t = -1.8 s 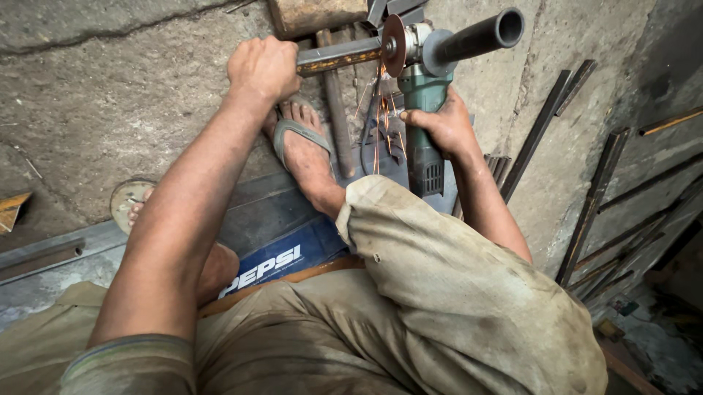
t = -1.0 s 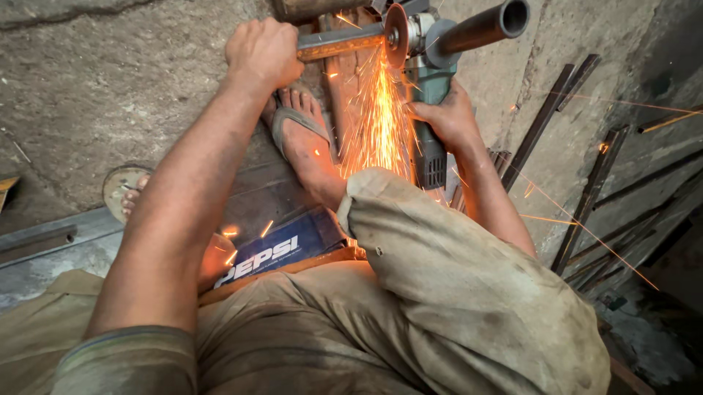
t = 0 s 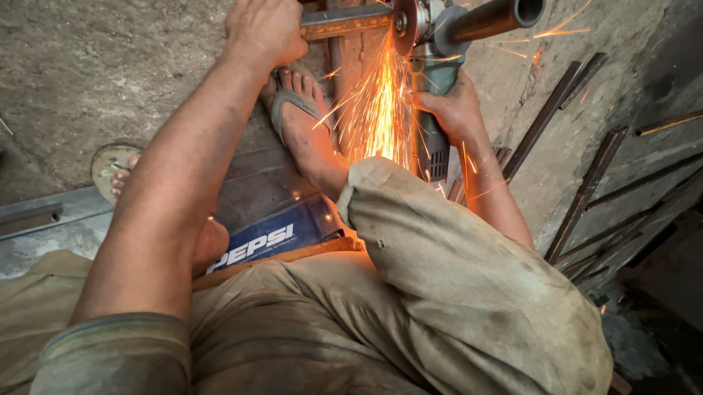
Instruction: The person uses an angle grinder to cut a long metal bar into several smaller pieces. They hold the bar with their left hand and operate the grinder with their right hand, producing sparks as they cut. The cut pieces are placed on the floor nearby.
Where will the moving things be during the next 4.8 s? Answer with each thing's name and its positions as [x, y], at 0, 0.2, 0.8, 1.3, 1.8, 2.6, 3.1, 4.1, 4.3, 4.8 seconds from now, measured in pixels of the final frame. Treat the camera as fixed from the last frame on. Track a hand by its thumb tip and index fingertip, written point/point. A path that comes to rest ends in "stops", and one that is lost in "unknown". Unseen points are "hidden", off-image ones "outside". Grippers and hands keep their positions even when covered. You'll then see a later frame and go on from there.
green angle grinder: [437, 69] [436, 69] [434, 74] [437, 93] [436, 82] [436, 67] [433, 58] [436, 59] [434, 58] [433, 41]
square metal bar with yellow paint: [346, 21] [345, 23] [345, 21] outside [357, 22] [354, 8] [354, 7] [356, 9] [356, 7] [342, 5]
left hand: [293, 42]/[291, 20] [292, 44]/[289, 24] [296, 47]/[289, 25] [301, 45]/[286, 6] [318, 64]/[278, 35] [318, 44]/[271, 14] [322, 47]/[277, 16] [325, 46]/[278, 9] [323, 46]/[276, 10] [318, 37]/outside
right hand: [412, 96]/[428, 71] [410, 95]/[426, 70] [409, 100]/[424, 75] [417, 119]/[437, 92] [415, 110]/[432, 80] [415, 94]/[431, 64] [413, 88]/[429, 59] [417, 89]/[431, 61] [414, 88]/[428, 58] [414, 77]/[422, 50]

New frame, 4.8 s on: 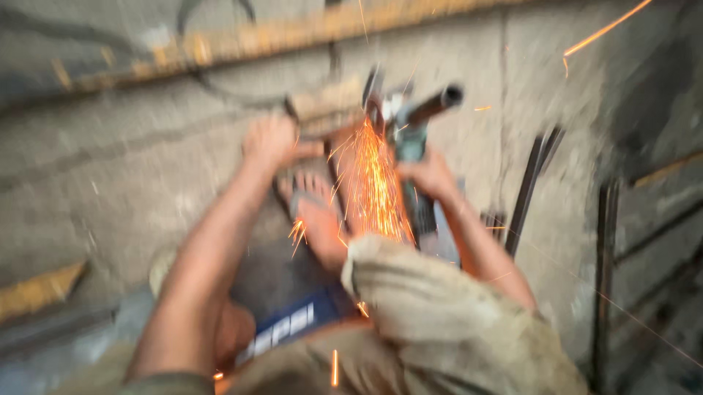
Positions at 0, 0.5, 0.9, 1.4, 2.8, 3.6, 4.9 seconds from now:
green angle grinder: [409, 145] [409, 142] [412, 144] [413, 147] [420, 195] [469, 196] [541, 258]
square metal bar with yellow paint: [335, 134] [348, 120] [345, 126] [341, 129] [353, 128] [338, 120] [338, 120]
left hand: [321, 155]/[290, 134] [321, 151]/[289, 136] [326, 152]/[294, 130] [327, 153]/[297, 131] [309, 156]/[279, 135] outside unknown
right hand: [398, 171]/[402, 152] [395, 167]/[401, 148] [398, 166]/[406, 147] [401, 174]/[407, 154] [406, 211]/[411, 198] [449, 208]/[458, 195] [530, 260]/[534, 242]

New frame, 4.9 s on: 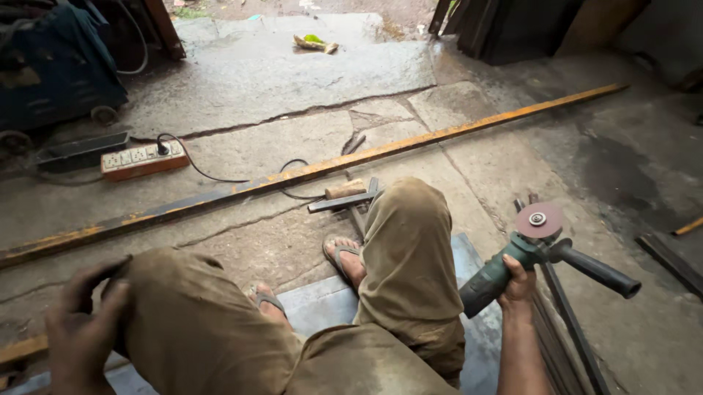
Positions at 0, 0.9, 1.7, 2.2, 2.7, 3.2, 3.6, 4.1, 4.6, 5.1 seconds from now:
green angle grinder: [516, 258] [506, 274] [496, 247] [457, 222] [454, 236] [451, 235] [443, 238] [438, 237] stops
square metal bar with yellow paint: [349, 200] [349, 200] [349, 200] [382, 202] [388, 216] stops
left hand: [124, 285]/[118, 267] [229, 291]/[206, 272] [273, 285]/[259, 268] [362, 230]/[360, 214] [371, 247]/[357, 235] [375, 240]/[357, 235] [378, 240]/[362, 239] stops
right hand: [507, 259]/[508, 252] [497, 279]/[499, 270] [494, 258]/[494, 251] [452, 229]/[451, 225] [449, 245]/[450, 239] [446, 246]/[448, 237] [438, 250]/[441, 239] stops

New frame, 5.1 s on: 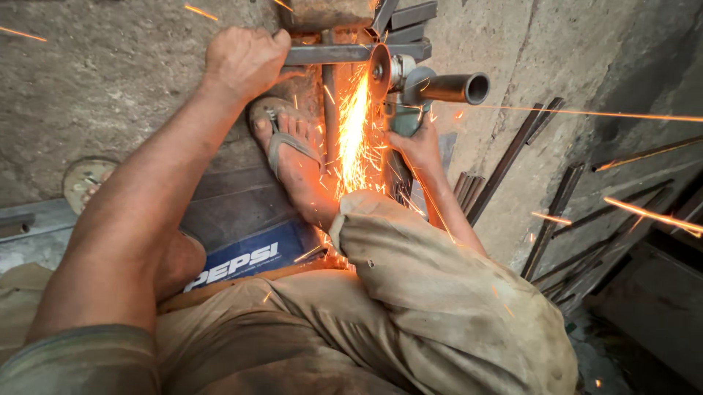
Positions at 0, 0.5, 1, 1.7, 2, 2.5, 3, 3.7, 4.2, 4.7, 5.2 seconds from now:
green angle grinder: [405, 112] [405, 112] [406, 111] [409, 115] [428, 132] [423, 138] [425, 139] [413, 124] [403, 114] stops
square metal bar with yellow paint: [341, 53] [338, 54] [336, 55] [318, 45] [316, 58] [334, 64] [347, 58] [360, 47] [355, 53] stops
left hand: [298, 75]/[271, 50] [288, 68]/[267, 51] [275, 52]/[268, 52] [285, 52]/[277, 35] [282, 79]/[267, 51] [290, 79]/[284, 50] [299, 70]/[301, 57] [327, 75]/[309, 43] [331, 70]/[315, 46] [337, 69]/[320, 44] [333, 65]/[319, 46]
right hand: [386, 136]/[400, 112] [384, 135]/[392, 114] [385, 134]/[397, 114] [392, 139]/[406, 120] [413, 146]/[423, 128] [407, 152]/[419, 133] [410, 155]/[418, 136] [395, 146]/[411, 121] [385, 139]/[399, 113] stops

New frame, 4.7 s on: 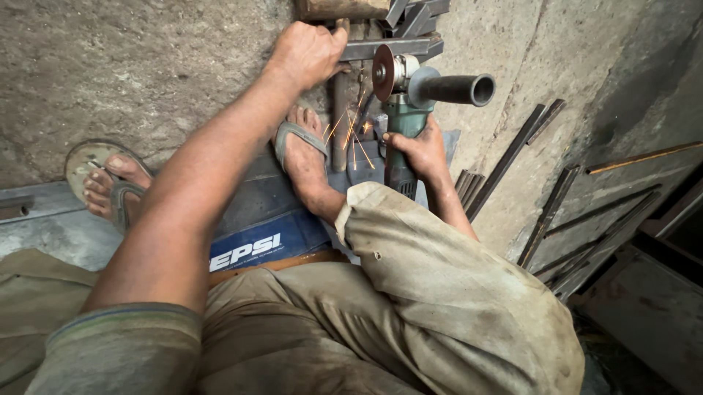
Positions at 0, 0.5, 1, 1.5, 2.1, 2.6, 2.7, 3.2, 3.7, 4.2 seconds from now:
green angle grinder: [408, 113] [406, 114] [410, 106] [411, 100] [415, 94] [415, 91] [417, 90] [413, 94] [423, 119] [413, 111]
left hand: [346, 65]/[331, 38] [342, 60]/[329, 40] [345, 72]/[327, 40] [346, 68]/[326, 42] [347, 66]/[327, 38] [348, 64]/[329, 29] [348, 63]/[330, 29] [346, 68]/[329, 35] [336, 71]/[315, 32] [317, 52]/[316, 43]
right hand: [388, 137]/[403, 112] [389, 135]/[403, 112] [387, 131]/[400, 106] [391, 126]/[402, 100] [390, 122]/[399, 100] [391, 119]/[407, 94] [392, 119]/[406, 97] [391, 120]/[403, 95] [404, 139]/[419, 116] [395, 132]/[409, 106]

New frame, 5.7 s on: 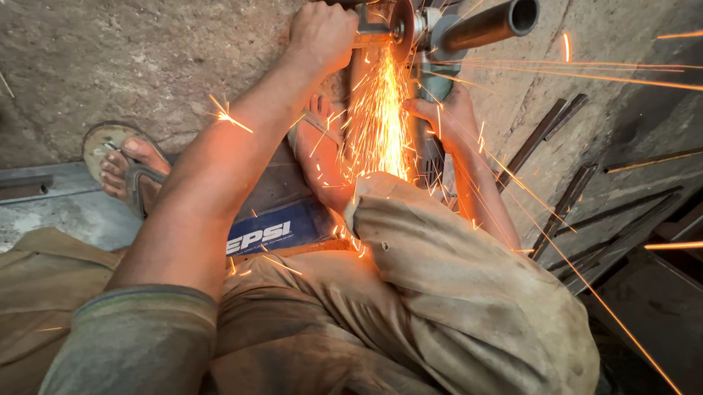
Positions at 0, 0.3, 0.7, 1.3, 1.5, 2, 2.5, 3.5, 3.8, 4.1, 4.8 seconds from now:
green angle grinder: [435, 75] [432, 77] [431, 77] [429, 79] [427, 88] [433, 116] [433, 112] [428, 90] [425, 89] [426, 86] [426, 83]
left hand: [338, 38]/[341, 34] [342, 31]/[343, 29] [338, 31]/[341, 29] [337, 34]/[339, 31] [336, 39]/[337, 30] [343, 72]/[321, 33] [347, 54]/[327, 28] [341, 41]/[340, 34] stops
right hand: [411, 104]/[425, 76] [409, 107]/[421, 77] [410, 105]/[421, 78] [405, 109]/[414, 87] [405, 120]/[417, 89] [414, 137]/[431, 116] [414, 132]/[430, 107] [411, 116]/[424, 89] [408, 114]/[421, 86] stops

